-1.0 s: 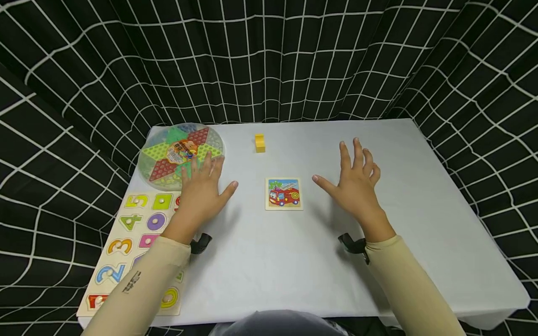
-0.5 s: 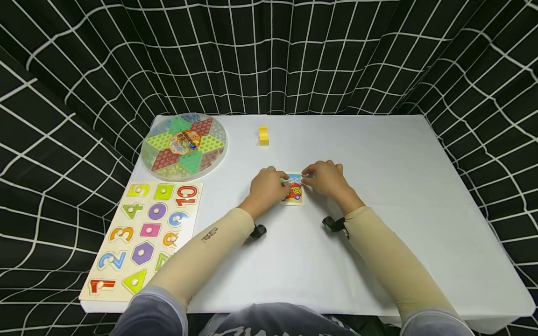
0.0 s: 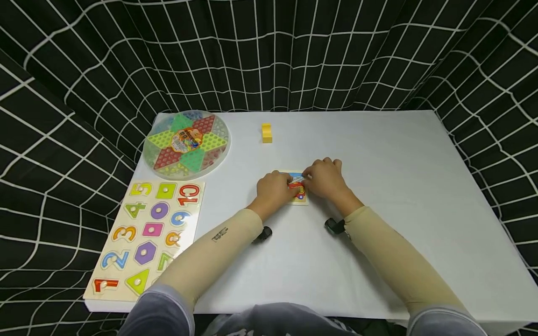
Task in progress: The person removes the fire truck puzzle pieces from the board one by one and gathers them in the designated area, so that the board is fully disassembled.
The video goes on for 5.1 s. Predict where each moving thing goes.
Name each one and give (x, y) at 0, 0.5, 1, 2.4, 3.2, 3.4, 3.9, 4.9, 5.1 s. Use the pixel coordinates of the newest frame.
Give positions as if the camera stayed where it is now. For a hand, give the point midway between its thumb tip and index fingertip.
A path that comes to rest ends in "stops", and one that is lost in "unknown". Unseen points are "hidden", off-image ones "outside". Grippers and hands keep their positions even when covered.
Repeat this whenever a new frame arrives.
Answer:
blue puzzle piece with white ladder: (299, 177) (299, 177) (299, 177) (299, 177) (298, 176) (298, 176) (299, 176) (355, 171) (350, 173)
right hand: (308, 179) (307, 178) (306, 178) (307, 177) (309, 177) (310, 176) (309, 177) (364, 172) (361, 173)

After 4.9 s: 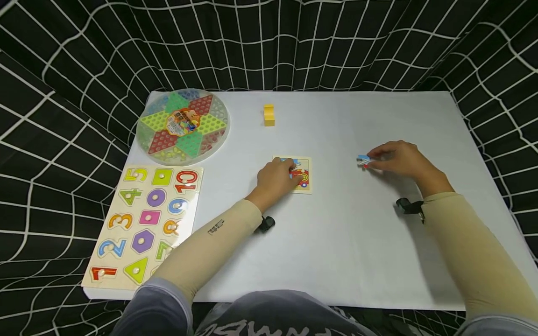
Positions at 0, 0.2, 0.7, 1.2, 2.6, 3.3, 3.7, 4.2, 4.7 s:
blue and green puzzle piece with ladder tip: (294, 162) (294, 162) (294, 162) (294, 162) (339, 162) hidden hidden (338, 162) (338, 162)
left hand: (303, 174) (303, 174) (296, 172) (290, 174) (290, 175) (289, 174) (286, 175) (283, 177) (283, 178)
right hand: (373, 160) (369, 162) (337, 164) (304, 165) (354, 162) (338, 160) (299, 162) (289, 160) (289, 161)

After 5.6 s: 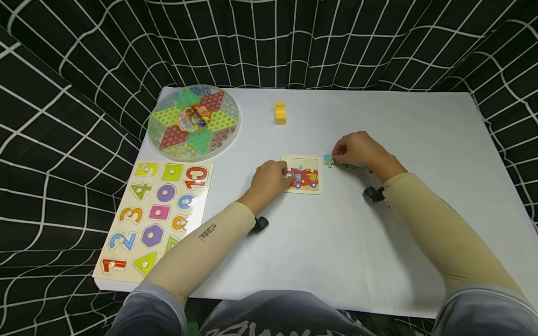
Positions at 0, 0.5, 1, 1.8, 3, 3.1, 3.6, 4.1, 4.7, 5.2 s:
red puzzle piece with yellow hose reel: (312, 175) (312, 175) (312, 175) (312, 175) (370, 181) stops
red puzzle piece with blue window: (301, 175) (301, 175) (301, 175) (301, 175) (301, 175) (301, 175) (301, 175) (301, 175) (304, 173) (350, 182)
left hand: (295, 178) (300, 175) (310, 179) (311, 180) (309, 178) (309, 177) (303, 180) stops
right hand: (341, 158) (339, 159) (322, 175) (321, 176) (381, 183) (381, 182) (366, 175) (314, 172) (319, 169) (363, 179)

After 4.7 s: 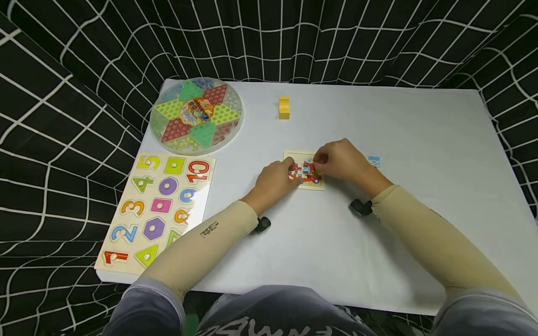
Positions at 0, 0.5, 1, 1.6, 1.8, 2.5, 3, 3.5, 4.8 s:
red puzzle piece with blue window: (308, 169) (354, 179) (354, 178) hidden hidden hidden hidden hidden (353, 178)
puzzle piece with truck windshield: (293, 170) (293, 170) (293, 170) (293, 170) (294, 170) (321, 168) (334, 176) hidden (334, 176)
red puzzle corner piece with rear wheel: (316, 180) (316, 180) (316, 180) (316, 180) (316, 180) (316, 180) (316, 180) (316, 180) (377, 196)
right hand: (323, 165) (367, 176) (363, 174) (309, 171) (306, 172) (336, 171) (350, 179) (327, 180) (387, 201)

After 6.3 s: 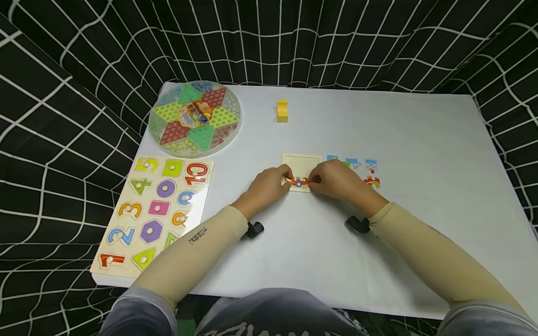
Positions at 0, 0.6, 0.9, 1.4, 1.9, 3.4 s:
red puzzle edge piece with front wheel: (301, 183) (336, 194) (352, 200) (350, 201) hidden hidden
puzzle corner piece with truck bumper: (290, 182) (290, 182) (290, 182) (290, 182) (290, 182) (335, 199)
right hand: (316, 185) (355, 198) (371, 204) (360, 198) (313, 183) (346, 199)

